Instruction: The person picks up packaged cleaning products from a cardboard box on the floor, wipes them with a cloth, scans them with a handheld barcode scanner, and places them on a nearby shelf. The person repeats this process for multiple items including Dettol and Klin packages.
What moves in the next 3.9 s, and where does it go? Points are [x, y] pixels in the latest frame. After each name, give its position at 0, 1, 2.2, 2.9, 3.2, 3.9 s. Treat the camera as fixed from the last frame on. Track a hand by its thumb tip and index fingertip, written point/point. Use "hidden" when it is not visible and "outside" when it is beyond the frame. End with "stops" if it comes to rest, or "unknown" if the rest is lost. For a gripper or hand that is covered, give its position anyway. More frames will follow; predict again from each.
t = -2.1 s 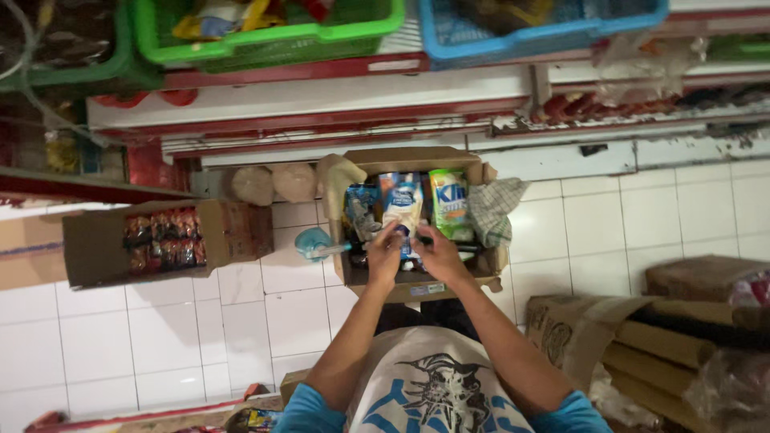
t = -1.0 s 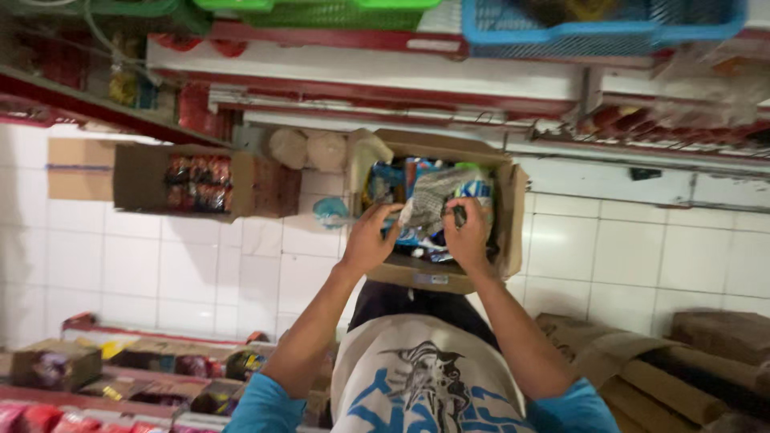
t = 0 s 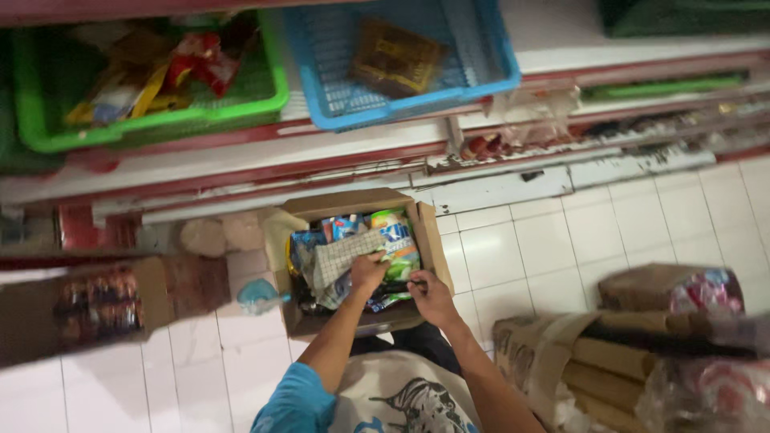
green Klin Lantai pouch: [396, 242] [381, 248] [281, 318] [284, 334] [280, 336] [315, 334]
grey checked cloth: [340, 262] [340, 262] [340, 262] [329, 273] [327, 287] [300, 295]
left hand: [391, 260]/[385, 250] [352, 260]/[348, 251] [239, 320]/[273, 296] [284, 336]/[289, 319] [264, 337]/[283, 318] [290, 321]/[318, 299]
right hand: [410, 284]/[413, 276] [399, 246]/[408, 214] [318, 312]/[318, 286] [331, 291]/[325, 279] [345, 284]/[351, 278] [290, 336]/[281, 290]

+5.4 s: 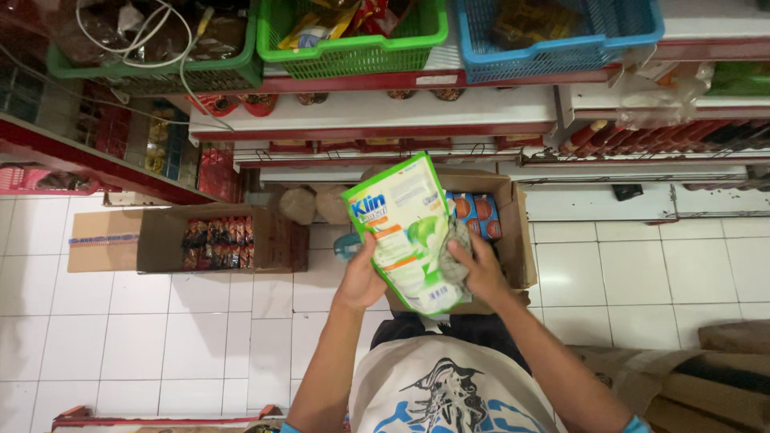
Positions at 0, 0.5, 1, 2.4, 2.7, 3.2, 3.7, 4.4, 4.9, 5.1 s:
green Klin Lantai pouch: [405, 233] [420, 232] [401, 213] [378, 225] [384, 228] [415, 245] [422, 233] [424, 205] [358, 223] [358, 222]
grey checked cloth: [456, 255] [455, 251] [443, 228] [460, 203] [460, 214] stops
black handheld barcode scanner: [485, 256] [485, 256] [485, 256] hidden hidden [472, 267] [473, 261] [480, 247] [479, 251] [475, 258]
left hand: [368, 233]/[399, 222] [387, 221]/[382, 211] [386, 227]/[404, 216] [341, 227]/[359, 211] [375, 239]/[365, 224] [415, 250]/[400, 229] [409, 230]/[401, 212] [387, 179]/[394, 175] [366, 180]/[366, 191] [364, 177]/[368, 190]
right hand: [449, 247]/[446, 228] [444, 240]/[450, 238] [425, 272]/[413, 247] [443, 230]/[451, 202] [415, 238]/[417, 218] [447, 274]/[468, 250] [481, 262]/[480, 250] [506, 204]/[478, 209] [513, 232]/[463, 227] [492, 266]/[451, 238]

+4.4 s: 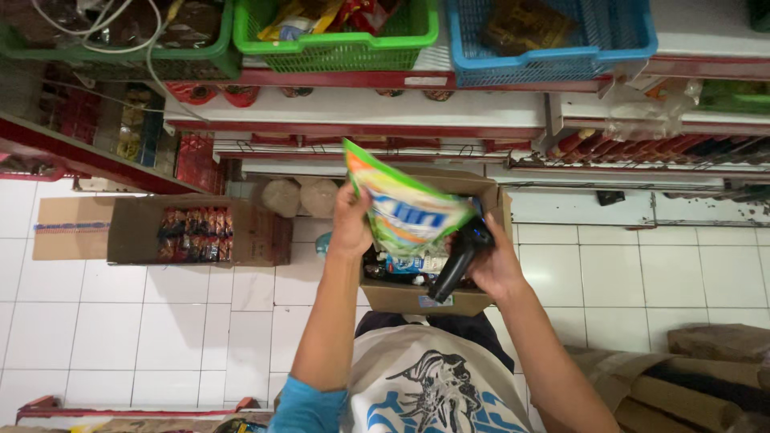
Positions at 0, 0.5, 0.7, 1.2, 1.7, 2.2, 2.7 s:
green Klin Lantai pouch: [405, 214] [336, 233] [335, 232] [330, 234] [335, 236] [347, 252] [397, 210]
black handheld barcode scanner: [462, 256] [460, 262] [454, 270] [449, 293] [451, 282] [428, 246] hidden
left hand: [369, 185]/[376, 181] [345, 188]/[345, 200] [343, 185]/[347, 199] [339, 190]/[344, 205] [340, 197]/[347, 208] [348, 222]/[357, 222] [346, 206]/[363, 200]
right hand: [490, 215]/[462, 217] [495, 246]/[445, 237] [471, 282]/[432, 248] [447, 325]/[446, 308] [445, 306]/[441, 296] [428, 257]/[437, 240] [425, 247]/[426, 224]

